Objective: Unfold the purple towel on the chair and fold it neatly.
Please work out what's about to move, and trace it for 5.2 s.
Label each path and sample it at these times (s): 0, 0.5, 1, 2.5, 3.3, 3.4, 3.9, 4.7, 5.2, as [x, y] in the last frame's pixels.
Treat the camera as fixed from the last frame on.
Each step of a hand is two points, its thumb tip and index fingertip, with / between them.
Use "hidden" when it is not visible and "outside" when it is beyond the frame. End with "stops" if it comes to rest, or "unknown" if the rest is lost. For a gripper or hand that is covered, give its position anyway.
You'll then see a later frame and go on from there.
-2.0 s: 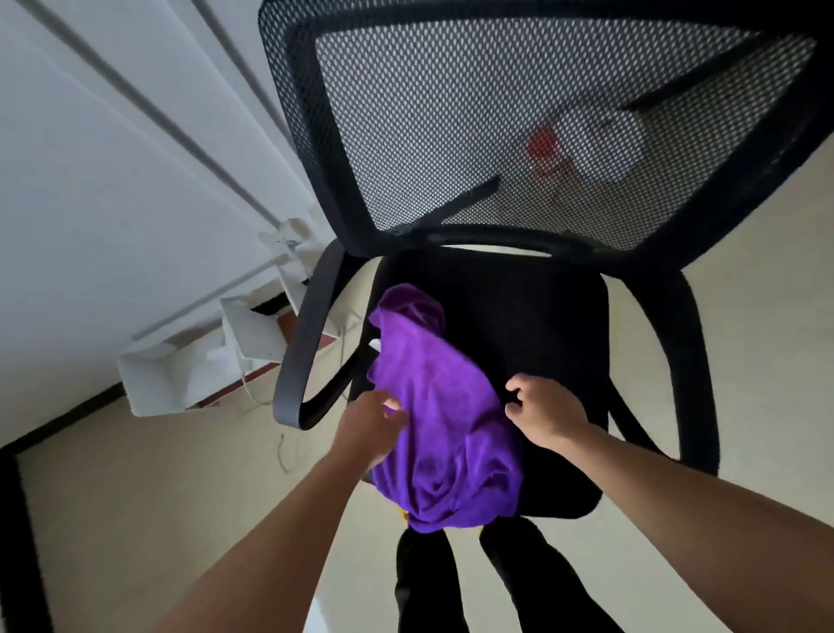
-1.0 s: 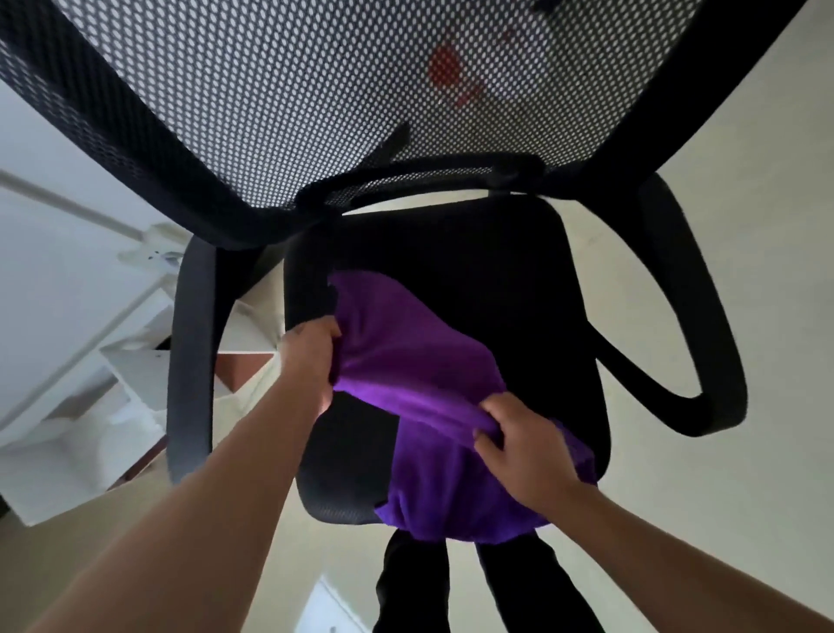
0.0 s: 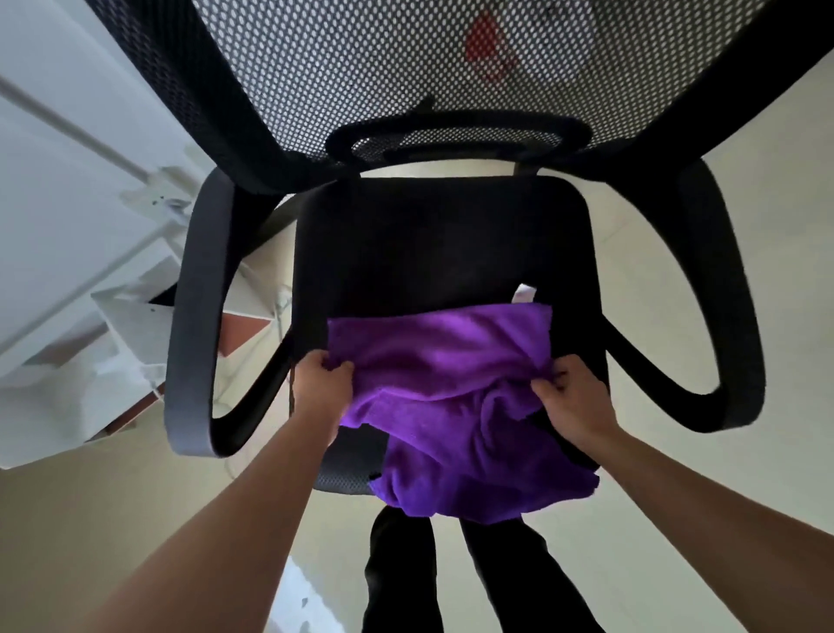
purple towel: [456, 405] [462, 403] [458, 351] [465, 372] [455, 350] [455, 357] [448, 355] [456, 502] outside
left hand: [347, 365]/[346, 365] [343, 304]/[339, 308] [336, 222]/[331, 226] [371, 508]/[357, 509] [398, 478]/[390, 487] [391, 475]/[383, 486] [367, 472]/[364, 473] outside outside
right hand: [531, 378]/[546, 371] [544, 313]/[551, 316] [540, 218]/[556, 224] [585, 420]/[592, 443] [542, 420]/[552, 418] [539, 402]/[553, 417] [497, 448]/[514, 444] outside outside

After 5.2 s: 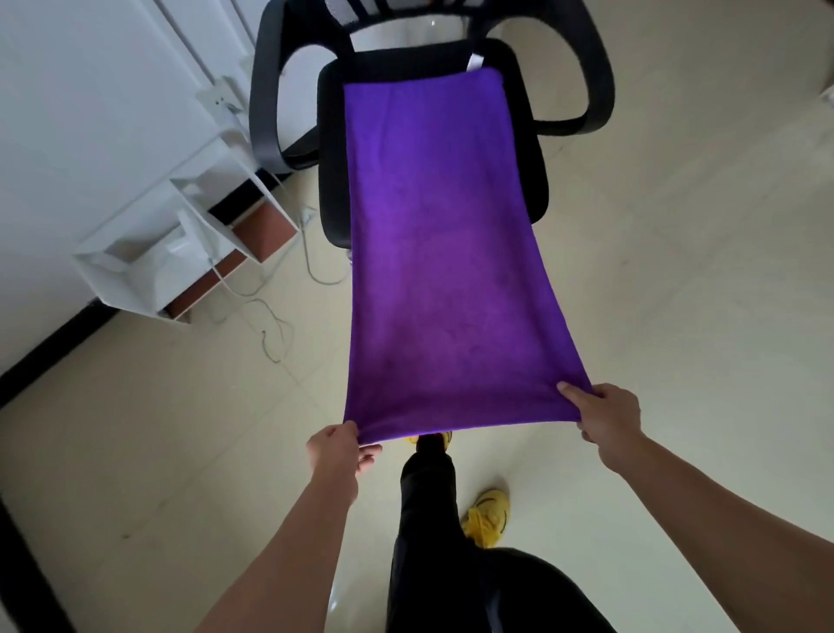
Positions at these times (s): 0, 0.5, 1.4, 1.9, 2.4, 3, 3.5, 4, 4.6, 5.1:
purple towel: [450, 261] [446, 253] [429, 142] [433, 152] [434, 157] [433, 147] [432, 139] [431, 142] [432, 163] [435, 174]
left hand: [350, 438]/[356, 434] [337, 396]/[333, 379] [337, 90]/[340, 91] [347, 89]/[349, 87] [356, 103]/[340, 107] [364, 191]/[356, 194] [361, 156]/[354, 164] [351, 201]/[347, 200] [366, 260]/[364, 259] [372, 259]/[368, 252]
right hand: [557, 380]/[576, 403] [569, 346]/[582, 351] [531, 74]/[534, 80] [502, 71]/[501, 84] [498, 86]/[507, 94] [516, 178]/[521, 182] [512, 141]/[520, 153] [534, 185]/[535, 192] [518, 238]/[521, 240] [510, 245]/[515, 246]

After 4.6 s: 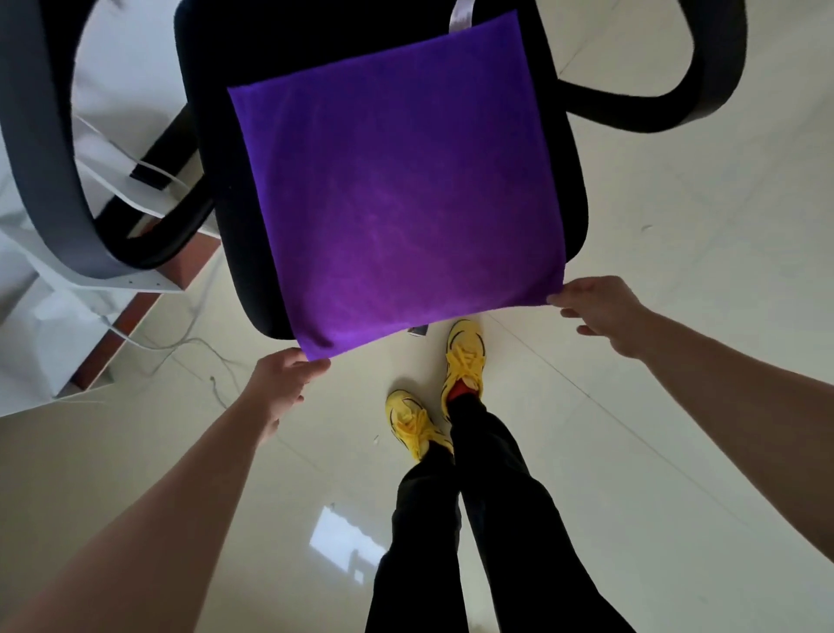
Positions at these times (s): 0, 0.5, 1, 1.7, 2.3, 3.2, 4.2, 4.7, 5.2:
purple towel: [404, 189] [410, 203] [424, 259] [413, 173] [415, 165] [413, 162] [335, 164] [321, 178] [329, 177]
left hand: [328, 358]/[325, 355] [337, 347]/[327, 337] [302, 399]/[298, 402] [244, 139]/[246, 129] [299, 116]/[284, 103] [401, 215]/[396, 145] [220, 187]/[214, 172] [303, 191]/[298, 134] [308, 260]/[275, 164]
right hand: [547, 296]/[549, 294] [532, 298]/[539, 296] [594, 336]/[597, 340] [531, 72]/[530, 73] [493, 49]/[489, 38] [509, 128]/[536, 138] [298, 159]/[317, 128] [352, 90]/[342, 85] [378, 219]/[373, 218]

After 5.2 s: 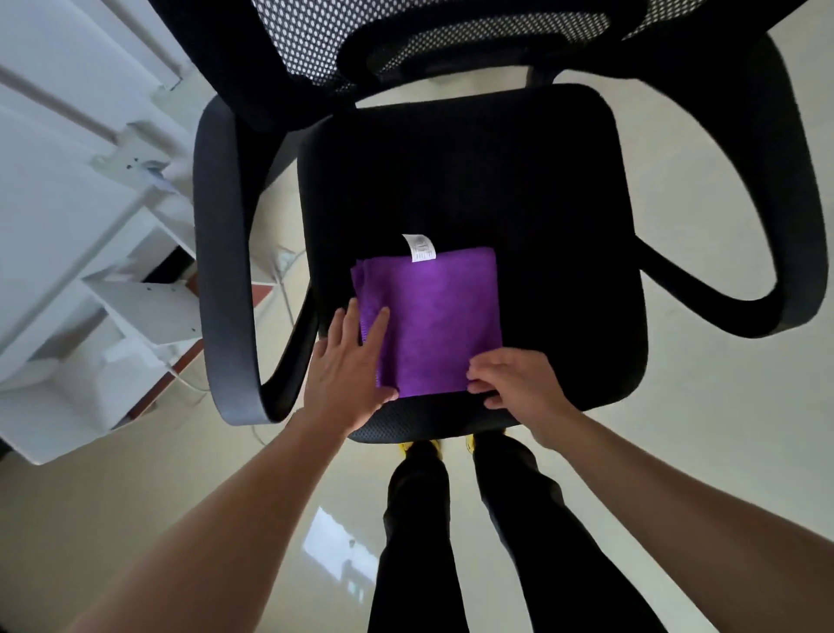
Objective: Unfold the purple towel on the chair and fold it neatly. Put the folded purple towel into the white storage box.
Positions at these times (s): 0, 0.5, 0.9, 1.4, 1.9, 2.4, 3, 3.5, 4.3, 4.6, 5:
purple towel: [430, 321] [435, 320] [486, 320] [476, 348] [462, 356] [458, 353] [523, 482] outside hidden hidden hidden
left hand: [400, 389]/[382, 302] [401, 344]/[408, 312] [443, 290]/[445, 273] [449, 293]/[435, 285] [413, 313]/[427, 304] [427, 337]/[437, 290] [459, 475]/[477, 441] outside unknown
right hand: [473, 369]/[469, 368] [468, 337]/[497, 333] [523, 340]/[535, 320] [534, 395]/[521, 371] [481, 417]/[485, 403] [477, 410]/[483, 381] [555, 498]/[552, 456] outside unknown

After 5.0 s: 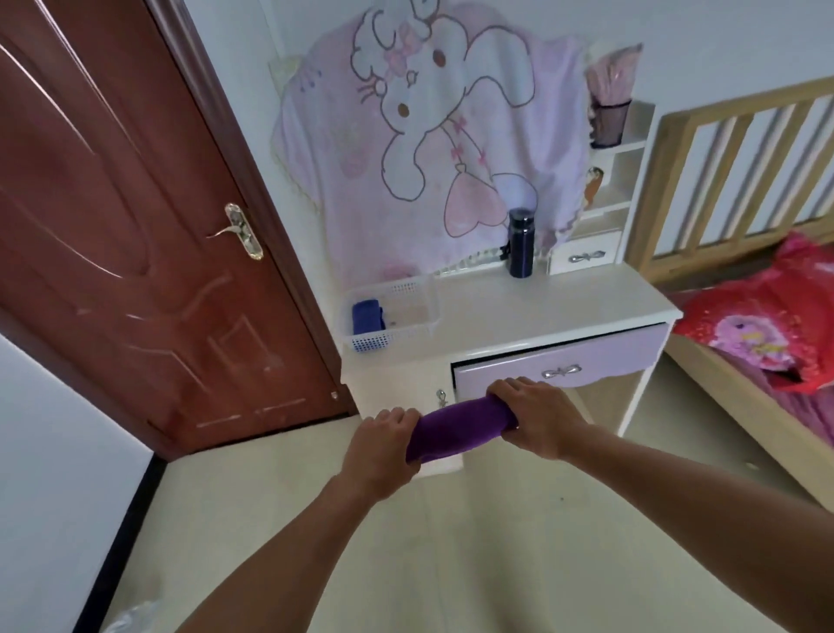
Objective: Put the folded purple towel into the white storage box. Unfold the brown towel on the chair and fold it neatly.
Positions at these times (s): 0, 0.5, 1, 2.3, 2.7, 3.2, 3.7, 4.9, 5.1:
purple towel: [459, 428] [408, 297] [386, 262] [387, 293] [384, 294] [387, 263] hidden hidden hidden
left hand: [418, 453]/[418, 420] [393, 337]/[386, 314] [383, 290]/[375, 286] [395, 307]/[391, 317] [379, 312]/[378, 320] [321, 364]/[314, 370] outside unknown
right hand: [500, 423]/[491, 396] [438, 306]/[428, 289] [398, 255]/[401, 254] [387, 299]/[378, 298] [390, 284]/[382, 286] [326, 312]/[316, 318] [314, 567]/[292, 597] unknown

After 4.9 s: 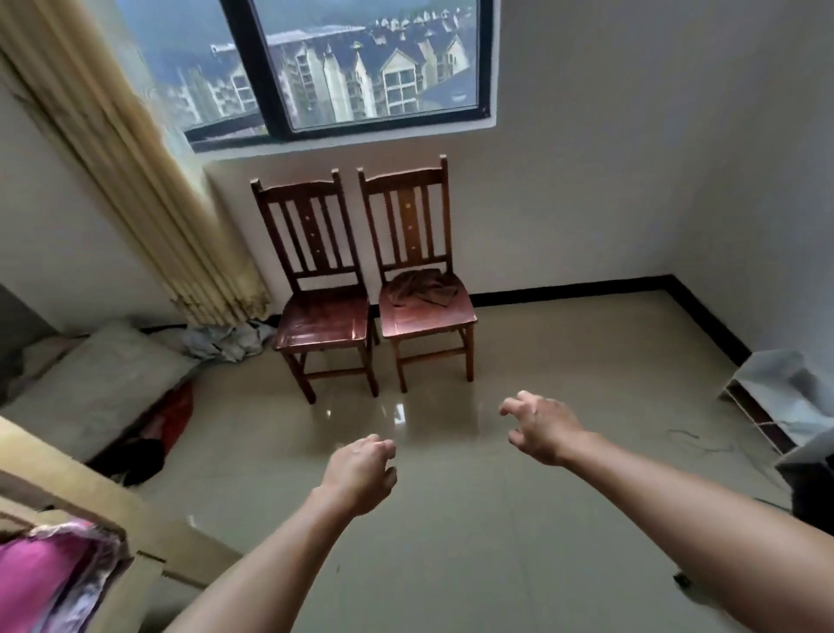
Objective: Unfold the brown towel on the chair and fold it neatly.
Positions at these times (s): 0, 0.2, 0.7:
left hand: [396, 459]/[395, 448] [363, 403]/[361, 402] [353, 278]/[351, 281]
right hand: [508, 425]/[498, 407] [456, 373]/[449, 363] [427, 264]/[426, 262]

